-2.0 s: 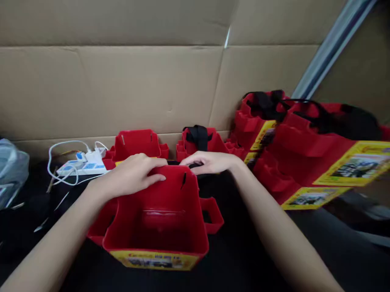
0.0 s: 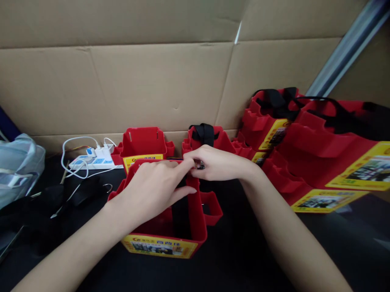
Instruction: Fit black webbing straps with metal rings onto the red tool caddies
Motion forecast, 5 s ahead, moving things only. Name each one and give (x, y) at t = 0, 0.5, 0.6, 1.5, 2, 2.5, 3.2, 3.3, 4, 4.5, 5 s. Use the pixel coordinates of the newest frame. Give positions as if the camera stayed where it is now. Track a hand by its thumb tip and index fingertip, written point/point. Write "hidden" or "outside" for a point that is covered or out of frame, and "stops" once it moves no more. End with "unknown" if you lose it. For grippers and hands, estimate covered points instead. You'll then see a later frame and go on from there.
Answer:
red tool caddy with yellow label: (165, 219) (165, 211) (161, 209) (159, 212) (170, 208) (173, 207) (172, 207) (173, 206) (157, 196) stops
black webbing strap with metal rings: (180, 213) (165, 186) (160, 179) (163, 178) (161, 178) (145, 191) (154, 190) (149, 180) (128, 190) (164, 162) (128, 159)
left hand: (189, 183)/(187, 166) (148, 198)/(136, 201) (141, 191)/(130, 190) (162, 190)/(162, 176) (149, 191)/(151, 182) (102, 197)/(111, 188) (136, 204)/(125, 214) (131, 192)/(118, 201) (57, 152)/(62, 164) (126, 139)/(124, 147) (137, 129)/(140, 127)
right hand: (193, 170)/(197, 171) (192, 170)/(200, 170) (191, 169)/(200, 170) (190, 170)/(198, 171) (193, 168)/(203, 168) (194, 167)/(206, 167) (195, 166)/(206, 169) (194, 166)/(193, 166) (195, 219)/(201, 210) (162, 163)/(170, 184) (149, 215)/(142, 217)

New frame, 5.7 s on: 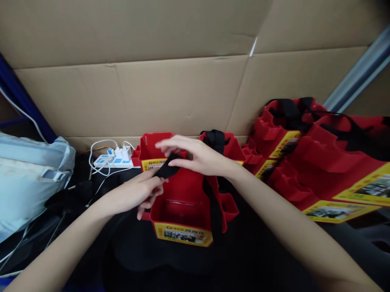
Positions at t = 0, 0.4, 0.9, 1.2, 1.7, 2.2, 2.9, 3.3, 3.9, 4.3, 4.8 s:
black webbing strap with metal rings: (167, 169) (160, 173) (206, 223) (207, 223) (209, 217) (220, 206) (194, 217) (179, 198) (182, 189) (183, 183) (188, 163)
left hand: (166, 180)/(166, 185) (161, 175)/(158, 184) (162, 186)/(159, 194) (162, 185)/(159, 191) (161, 184)/(159, 187) (160, 186)/(158, 189) (160, 179)/(154, 185) (161, 178)/(155, 182) (160, 172)/(153, 177) (169, 177)/(167, 166) (172, 177)/(171, 175)
right hand: (173, 162)/(159, 151) (172, 166)/(162, 152) (180, 170)/(172, 169) (179, 172)/(171, 168) (170, 170)/(162, 171) (180, 157)/(176, 162) (179, 164)/(165, 158) (193, 149)/(193, 148) (190, 160)/(182, 154) (182, 161)/(180, 163) (190, 158)/(190, 161)

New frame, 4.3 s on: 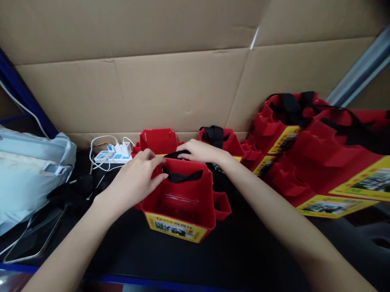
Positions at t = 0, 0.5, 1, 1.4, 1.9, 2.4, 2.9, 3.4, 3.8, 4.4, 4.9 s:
red tool caddy with yellow label: (180, 201) (180, 201) (172, 226) (180, 218) stops
black webbing strap with metal rings: (180, 176) (185, 157) (192, 161) (181, 151) (184, 160) (168, 133) (175, 147) (183, 142) (181, 152) (170, 154) (178, 148)
left hand: (166, 170)/(165, 160) (169, 170)/(169, 169) (165, 182)/(169, 175) (185, 158)/(183, 134) (153, 162)/(155, 157) (174, 135)/(168, 141) (187, 135)/(184, 140) (167, 126)/(155, 129) (172, 147)/(165, 149) (181, 144)/(165, 141) (186, 156)/(179, 159)
right hand: (180, 155)/(178, 157) (188, 152)/(188, 156) (211, 150)/(210, 150) (185, 149)/(183, 148) (219, 153)/(215, 154) (197, 182)/(197, 173) (183, 151)/(178, 144) (207, 161)/(205, 157) (200, 143)/(198, 138) (193, 154)/(186, 142) (228, 203)/(203, 196)

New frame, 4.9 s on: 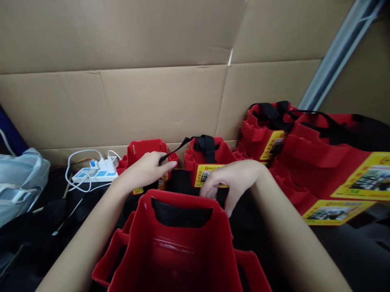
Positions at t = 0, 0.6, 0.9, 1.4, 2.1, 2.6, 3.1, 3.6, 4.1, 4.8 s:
black webbing strap with metal rings: (168, 157) (179, 165) (185, 176) (176, 174) (187, 165) (184, 166) (181, 166) (176, 170) (178, 164) (170, 170)
left hand: (177, 166)/(170, 171) (192, 180)/(187, 178) (184, 185)/(174, 174) (186, 171)/(169, 163) (181, 167)/(164, 160) (167, 173)/(160, 169) (166, 172)/(168, 172) (166, 173)/(164, 169) (174, 174)/(177, 165) (172, 164)/(167, 157)
right hand: (233, 222)/(201, 214) (184, 178)/(179, 180) (199, 169)/(197, 170) (183, 169)/(175, 163) (197, 142)/(195, 152) (226, 156)/(206, 149) (225, 157)/(213, 163) (190, 167)/(192, 171) (173, 177)/(166, 166) (172, 165)/(170, 164)

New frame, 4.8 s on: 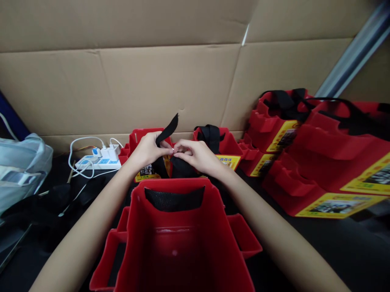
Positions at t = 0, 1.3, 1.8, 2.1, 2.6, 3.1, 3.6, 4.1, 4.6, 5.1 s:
black webbing strap with metal rings: (174, 158) (175, 146) (174, 146) (175, 145) (174, 147) (178, 143) (174, 146) (172, 148) (173, 146) (177, 148)
left hand: (176, 152)/(171, 145) (174, 139)/(172, 145) (173, 141)/(171, 142) (174, 141)/(172, 143) (177, 146)/(177, 148) (168, 150)/(173, 148) (169, 148)/(173, 148) (171, 148)/(175, 148) (168, 147)/(170, 146) (171, 151)/(175, 149)
right hand: (175, 154)/(174, 152) (184, 137)/(185, 139) (177, 144)/(176, 139) (183, 140)/(182, 138) (183, 143)/(183, 144) (192, 131)/(197, 132) (182, 148)/(179, 145) (177, 151)/(178, 146) (181, 146)/(180, 143) (183, 150)/(180, 149)

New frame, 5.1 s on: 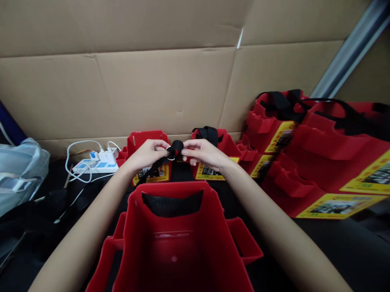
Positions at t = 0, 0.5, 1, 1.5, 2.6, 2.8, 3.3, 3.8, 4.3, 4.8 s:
black webbing strap with metal rings: (174, 150) (171, 152) (175, 160) (175, 157) (171, 156) (168, 160) (173, 158) (176, 156) (177, 161) (182, 162)
left hand: (168, 154)/(173, 152) (169, 154)/(175, 151) (167, 158)/(172, 157) (170, 156)/(175, 154) (168, 157)/(167, 160) (167, 160)/(169, 161) (175, 158)/(178, 158) (170, 153)/(171, 154) (177, 157)/(172, 156) (177, 163)/(178, 155)
right hand: (180, 152)/(177, 151) (176, 155)/(178, 151) (182, 159)/(177, 156) (178, 159)/(170, 156) (174, 161)/(172, 156) (176, 162)/(178, 164) (178, 158)/(179, 156) (178, 159)/(174, 157) (176, 156)/(178, 154) (181, 155)/(184, 154)

